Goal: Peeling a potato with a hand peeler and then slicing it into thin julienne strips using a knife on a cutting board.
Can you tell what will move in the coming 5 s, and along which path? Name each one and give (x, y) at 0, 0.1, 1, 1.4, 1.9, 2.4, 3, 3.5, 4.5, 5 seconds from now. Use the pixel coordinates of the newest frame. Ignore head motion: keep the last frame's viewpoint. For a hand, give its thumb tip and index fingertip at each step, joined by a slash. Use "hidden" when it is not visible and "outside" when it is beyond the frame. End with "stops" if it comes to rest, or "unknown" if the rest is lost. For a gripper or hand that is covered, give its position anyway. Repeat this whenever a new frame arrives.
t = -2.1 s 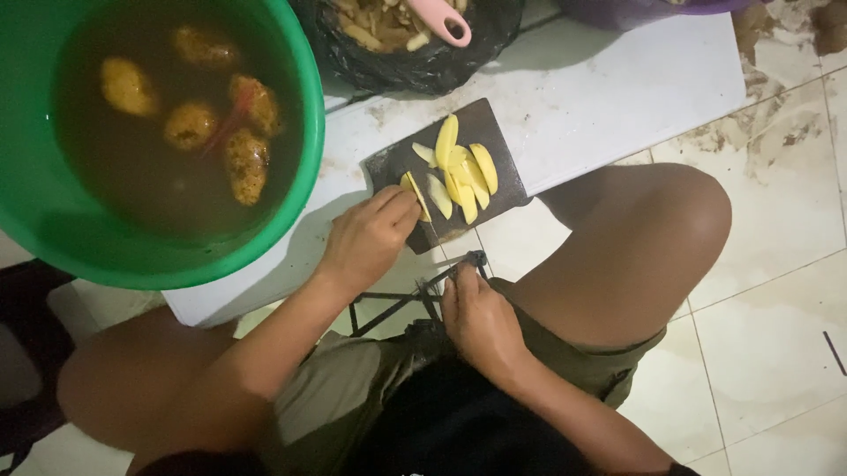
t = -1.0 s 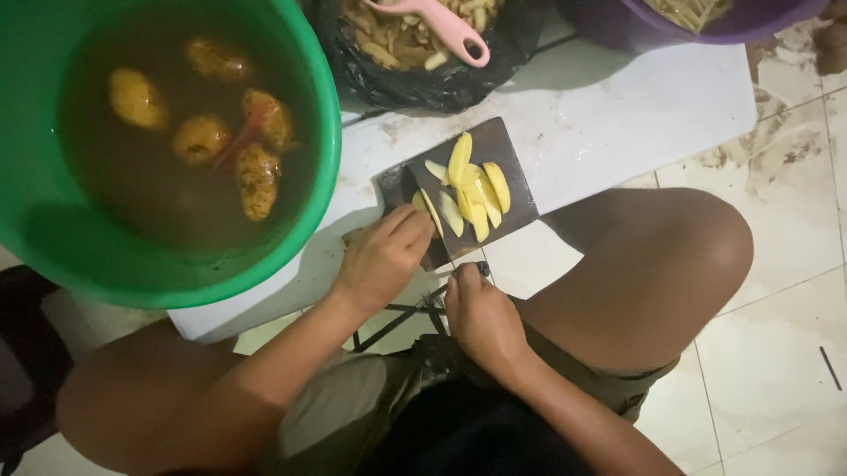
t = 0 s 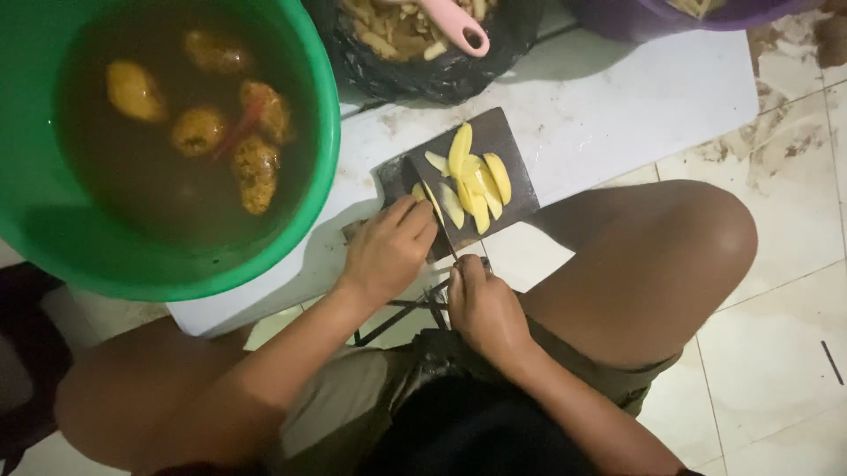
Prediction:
dark-bladed kitchen knife: (445, 230) (446, 230) (456, 246) (452, 248) (451, 250) (448, 243) (458, 243) (455, 248) stops
right hand: (456, 274)/(462, 274) (459, 275)/(467, 277) (469, 292)/(477, 296) (468, 294)/(474, 290) (463, 295)/(476, 291) (457, 283)/(471, 284) (476, 294)/(482, 293) (471, 291)/(477, 294) (468, 295)/(480, 287) (464, 289)/(478, 290)

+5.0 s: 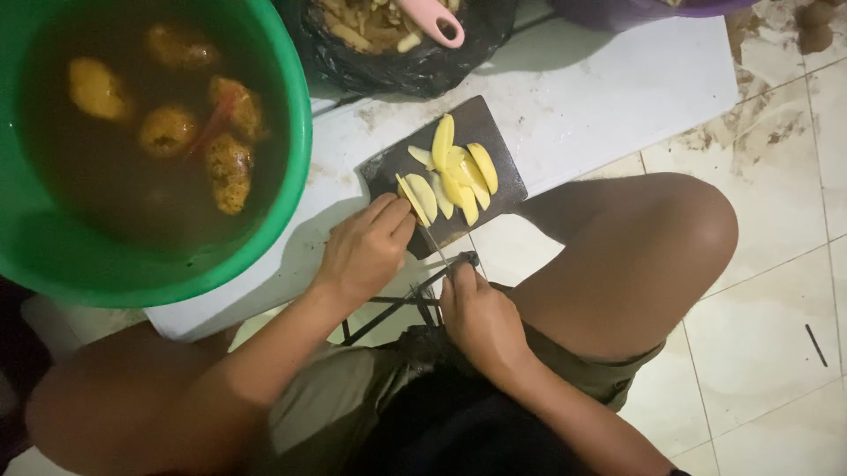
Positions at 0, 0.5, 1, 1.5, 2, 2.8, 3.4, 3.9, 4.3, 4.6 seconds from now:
dark-bladed kitchen knife: (433, 239) (430, 234) (443, 248) (466, 233) (463, 239) (470, 229) (445, 245) (434, 242) (434, 240) (431, 234)
left hand: (396, 219)/(405, 220) (400, 219)/(408, 218) (399, 217)/(408, 211) (414, 219)/(427, 206) (437, 240)/(446, 198) (423, 204)/(421, 142) (402, 214)/(409, 207) (401, 212)/(407, 211) (398, 216)/(406, 210) (398, 218)/(406, 212)
right hand: (448, 285)/(462, 285) (443, 274)/(457, 277) (460, 300)/(471, 298) (471, 277)/(478, 269) (467, 277)/(478, 269) (485, 269)/(474, 270) (458, 285)/(468, 293) (451, 288)/(466, 299) (449, 285)/(465, 293) (447, 281)/(461, 290)

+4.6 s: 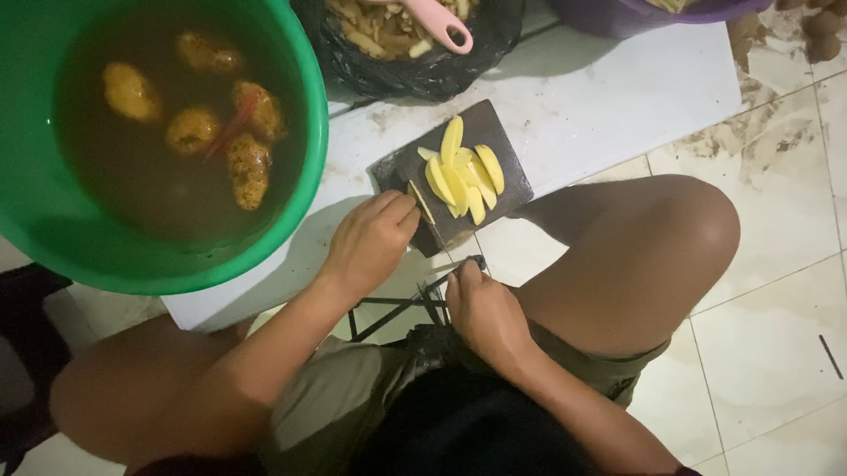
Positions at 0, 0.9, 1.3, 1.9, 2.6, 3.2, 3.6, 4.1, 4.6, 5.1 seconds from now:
dark-bladed kitchen knife: (438, 235) (450, 251) (450, 251) (456, 241) (443, 250) (441, 245) (438, 241) (442, 239) (450, 243) (445, 248)
right hand: (454, 281)/(467, 290) (467, 300)/(477, 306) (467, 300)/(479, 310) (467, 279)/(479, 292) (458, 290)/(475, 301) (456, 288)/(471, 299) (453, 282)/(468, 293) (456, 276)/(466, 282) (465, 283)/(473, 296) (459, 285)/(471, 298)

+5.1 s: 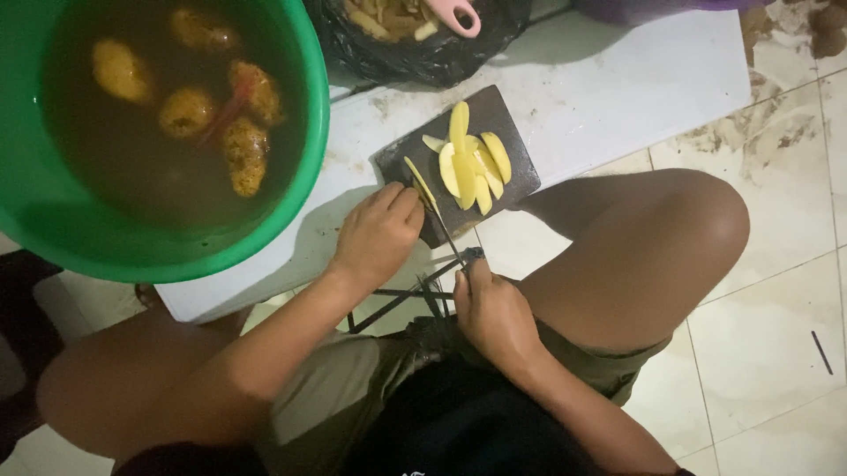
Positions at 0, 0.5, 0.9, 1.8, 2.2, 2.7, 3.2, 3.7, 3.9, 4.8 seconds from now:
dark-bladed kitchen knife: (449, 237) (453, 234) (449, 236) (449, 237) (450, 236) (448, 237) (449, 231) (458, 214) (457, 219) (466, 210)
peeled potato piece: (420, 193) (421, 193) (419, 192) (419, 195) (420, 196) (417, 196) (412, 179) stops
left hand: (413, 204)/(412, 204) (417, 205)/(413, 206) (414, 206)/(411, 209) (415, 210)/(409, 212) (415, 210)/(412, 210) (409, 204)/(407, 208) (406, 207)/(411, 198) (407, 199)/(413, 189) (419, 197)/(414, 176) (407, 189)/(402, 188)
right hand: (462, 275)/(474, 288) (465, 275)/(477, 289) (462, 277)/(476, 288) (464, 277)/(475, 288) (464, 275)/(476, 286) (463, 275)/(476, 286) (465, 266)/(469, 279) (469, 253)/(466, 255) (465, 256)/(473, 243) (474, 253)/(473, 243)

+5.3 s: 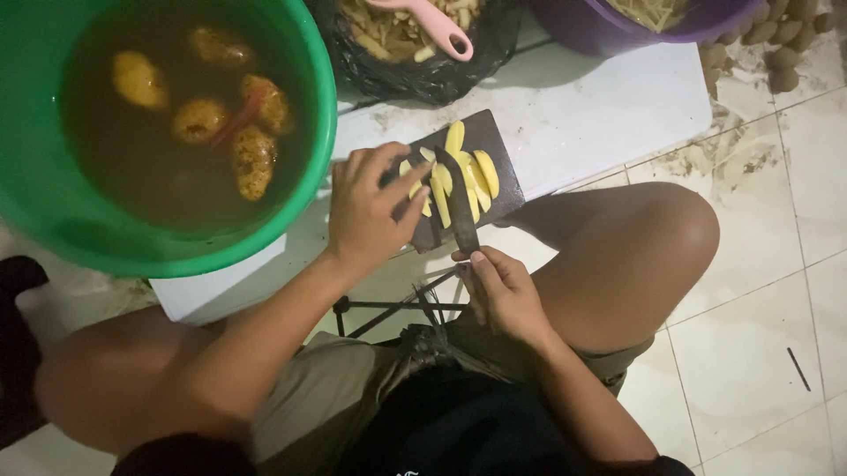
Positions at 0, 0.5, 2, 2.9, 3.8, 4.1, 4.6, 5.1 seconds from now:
dark-bladed kitchen knife: (463, 222) (478, 211) (561, 187) (560, 190) (459, 230) (441, 233) (460, 224) (454, 227)
peeled potato piece: (414, 186) (414, 184) hidden hidden (403, 174) (403, 183) (428, 205) (432, 203)
pile of yellow potato slices: (461, 177) (458, 174) (490, 174) (485, 173) (468, 174) stops
left hand: (423, 188)/(426, 172) (427, 200)/(434, 186) (479, 187)/(493, 174) (456, 186)/(473, 189) (395, 179)/(396, 163) (392, 187)/(398, 170) (411, 194)/(436, 199) (411, 191)/(434, 191)
right hand: (482, 257)/(455, 263) (494, 249)/(467, 254) (566, 237)/(529, 230) (567, 238)/(530, 232) (480, 269)/(472, 279) (460, 268)/(460, 275) (476, 259)/(473, 269) (471, 263)/(468, 274)

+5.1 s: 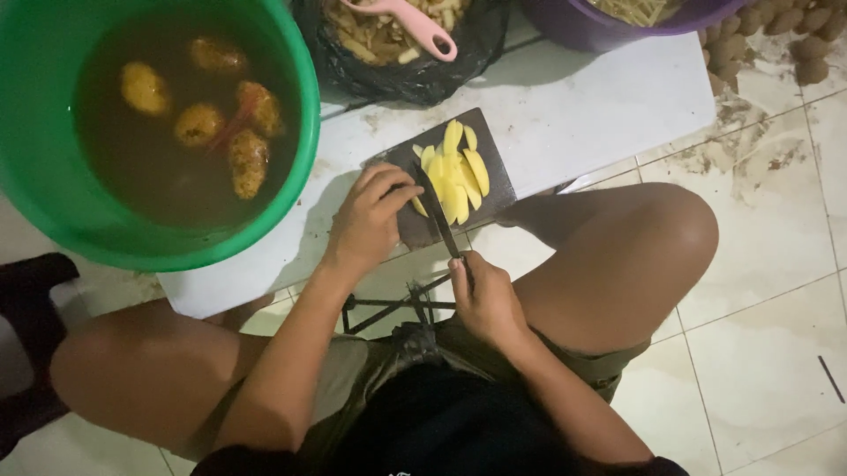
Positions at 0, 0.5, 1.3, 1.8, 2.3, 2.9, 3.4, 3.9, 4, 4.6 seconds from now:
dark-bladed kitchen knife: (443, 227) (434, 233) (440, 233) (449, 227) (457, 221) (455, 224) (435, 243) (438, 239) (437, 239) (431, 247)
peeled potato piece: (417, 204) (415, 204) (413, 206) (425, 216) (415, 202) (414, 199) (383, 188) (398, 195) stops
left hand: (396, 193)/(419, 192) (413, 209)/(411, 209) (414, 217)/(410, 209) (411, 220)/(419, 205) (404, 204)/(404, 199) (407, 203)/(408, 192) (380, 192)/(375, 171) (395, 204)/(387, 188) (399, 208)/(392, 199) (395, 211)/(393, 210)
right hand: (459, 262)/(458, 273) (451, 270)/(449, 275) (454, 270)/(451, 275) (463, 261)/(457, 271) (469, 253)/(455, 264) (468, 256)/(453, 268) (451, 276)/(443, 288) (452, 275)/(449, 279) (452, 275)/(448, 281) (442, 280)/(449, 291)

